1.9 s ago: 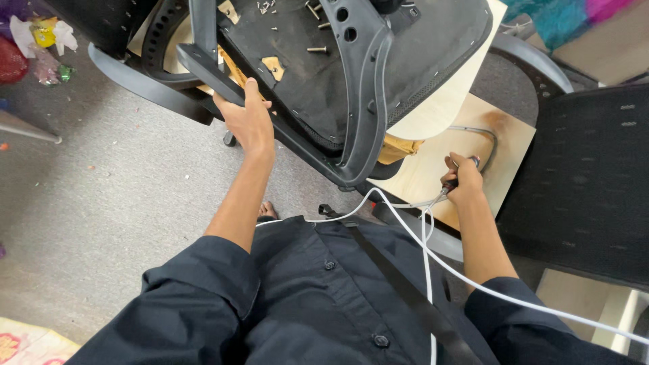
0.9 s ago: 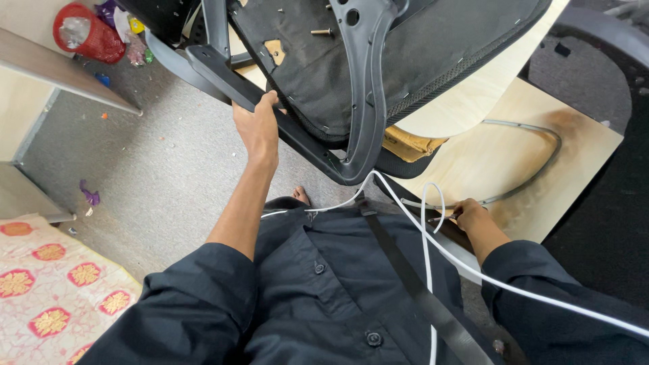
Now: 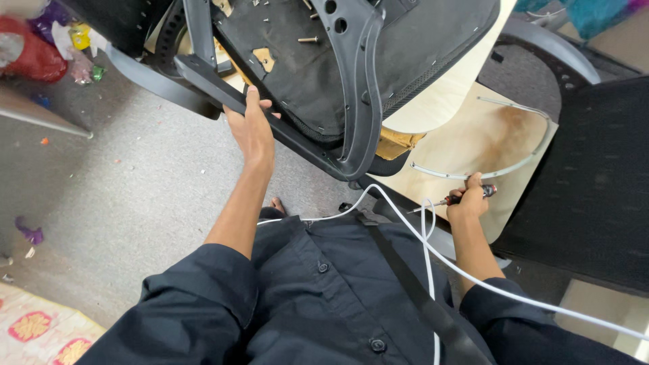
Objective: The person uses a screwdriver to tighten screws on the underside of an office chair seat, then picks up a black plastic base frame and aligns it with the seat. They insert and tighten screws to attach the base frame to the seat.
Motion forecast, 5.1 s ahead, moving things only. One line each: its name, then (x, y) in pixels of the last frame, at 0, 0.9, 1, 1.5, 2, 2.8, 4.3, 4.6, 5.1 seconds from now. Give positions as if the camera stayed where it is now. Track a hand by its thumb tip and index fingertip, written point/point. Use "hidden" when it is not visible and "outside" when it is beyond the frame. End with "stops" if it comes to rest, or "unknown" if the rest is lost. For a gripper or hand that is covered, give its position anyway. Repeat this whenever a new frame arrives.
black plastic chair frame with holes: (354, 61) (357, 61) (355, 64) (355, 50) (362, 55) (370, 72) (353, 84) stops
red and black screwdriver: (458, 198) (462, 211) (460, 211) (437, 192) hidden hidden (378, 146) (381, 144) (377, 140)
curved silver metal strip: (540, 144) (568, 91) (557, 82) (452, 64) (162, 11) hidden hidden hidden hidden
left hand: (249, 84)/(246, 86) (239, 93)/(251, 95) (235, 92)/(248, 97) (217, 81)/(222, 76) (220, 85)/(227, 81) (234, 92)/(242, 97) (247, 67)/(206, 28) (337, 134)/(336, 113) (341, 160)/(346, 152)
right hand: (480, 172)/(474, 178) (487, 176)/(481, 173) (486, 175)/(480, 171) (450, 150)/(447, 146) (358, 108)/(354, 109) (363, 96)/(355, 88) (364, 111)/(342, 108) (368, 112)/(346, 109) (360, 107)/(337, 105)

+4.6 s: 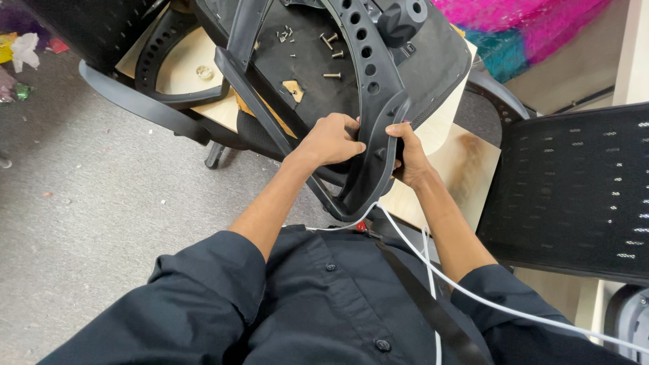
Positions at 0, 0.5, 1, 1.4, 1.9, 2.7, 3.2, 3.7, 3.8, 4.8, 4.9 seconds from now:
black plastic chair frame with holes: (379, 104) (378, 104) (378, 103) (378, 102) (371, 105) (368, 107) (369, 109) (367, 109) (367, 109) (366, 105) (365, 103)
curved silver metal strip: hidden hidden hidden (260, 27) (259, 18) (317, 53) hidden hidden hidden hidden hidden
left hand: (361, 147)/(356, 130) (360, 172)/(360, 165) (357, 170)/(360, 165) (352, 168)/(360, 148) (351, 171)/(358, 166) (361, 167)/(353, 166) (360, 166)/(363, 165) (354, 163)/(360, 164) (356, 162)/(363, 161) (358, 144)/(358, 150) (358, 142)/(359, 146)
right hand: (392, 129)/(364, 127) (393, 123)/(362, 122) (391, 123)/(360, 127) (391, 121)/(364, 116) (391, 122)/(359, 119) (387, 118)/(390, 138) (391, 123)/(360, 119) (388, 123)/(359, 119) (388, 124)/(359, 120) (386, 106)/(383, 130) (390, 104)/(391, 131)

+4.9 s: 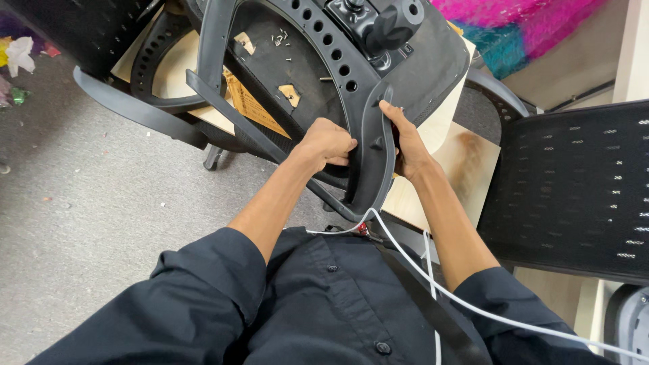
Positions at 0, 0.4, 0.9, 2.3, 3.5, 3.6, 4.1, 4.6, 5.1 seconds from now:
black plastic chair frame with holes: (360, 102) (354, 94) (349, 92) stops
red and black screwdriver: (396, 152) (394, 160) (395, 152) (399, 145) (397, 146) (398, 145) (397, 146) (396, 145) (426, 142)
left hand: (354, 142)/(355, 146) (350, 133)/(349, 133) (351, 128)/(346, 131) (284, 57)/(287, 57) (355, 135)/(345, 107) (357, 136)/(345, 109) (356, 135)/(336, 117) (353, 129)/(345, 122) (350, 126)/(347, 127)
right hand: (385, 104)/(387, 131) (379, 115)/(385, 136) (373, 120)/(377, 125) (376, 113)/(376, 112) (374, 112)/(374, 117) (375, 112)/(375, 116) (374, 113)/(374, 114) (374, 112)/(375, 111) (436, 103)/(423, 113)

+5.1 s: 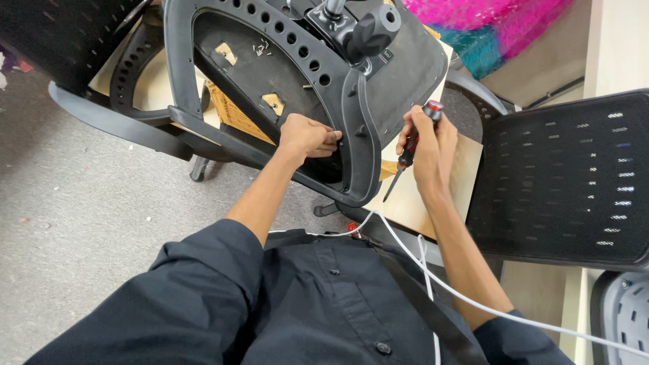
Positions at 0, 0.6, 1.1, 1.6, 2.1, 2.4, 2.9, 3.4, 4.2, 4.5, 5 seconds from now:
red and black screwdriver: (411, 148) (398, 141) (385, 160) (383, 160) (383, 160) (384, 160) (387, 156) (392, 155) (382, 163) stops
left hand: (337, 134)/(333, 135) (337, 134)/(334, 139) (337, 135)/(334, 138) (338, 135)/(335, 140) (337, 137)/(335, 139) (339, 140)/(335, 140) (340, 141)/(333, 139) stops
right hand: (418, 110)/(407, 120) (403, 132)/(404, 129) (387, 160)/(392, 150) (384, 160)/(388, 152) (385, 160)/(389, 152) (387, 159)/(391, 151) (392, 150)/(396, 146) (402, 153)/(405, 145) (379, 166)/(389, 152) stops

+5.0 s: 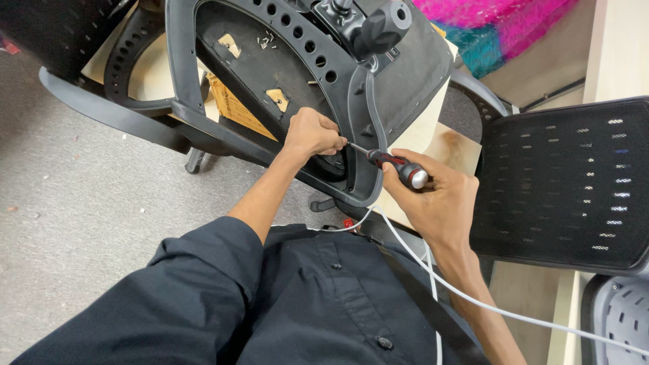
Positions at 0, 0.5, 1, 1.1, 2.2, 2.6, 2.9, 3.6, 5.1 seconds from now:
red and black screwdriver: (390, 163) (394, 160) (402, 157) (403, 159) (399, 162) (398, 167) (395, 174) (398, 137) (430, 147)
right hand: (387, 166)/(396, 151) (401, 158)/(403, 149) (422, 152)/(416, 152) (423, 153)/(416, 155) (414, 160)/(411, 156) (406, 170)/(407, 160) (400, 179)/(400, 166) (411, 125)/(404, 132) (451, 139)/(442, 137)

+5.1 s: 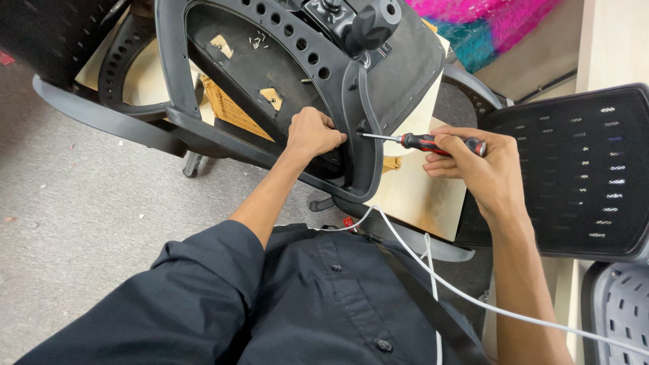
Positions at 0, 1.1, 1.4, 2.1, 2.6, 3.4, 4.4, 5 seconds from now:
red and black screwdriver: (423, 143) (412, 145) (403, 140) (391, 134) (388, 130) stops
right hand: (443, 134)/(434, 133) (426, 139)/(420, 135) (412, 133)/(407, 130) (396, 130)/(394, 127) (380, 129)/(395, 108) (381, 126)/(390, 121) (385, 125)/(388, 121) (385, 115)/(389, 120)

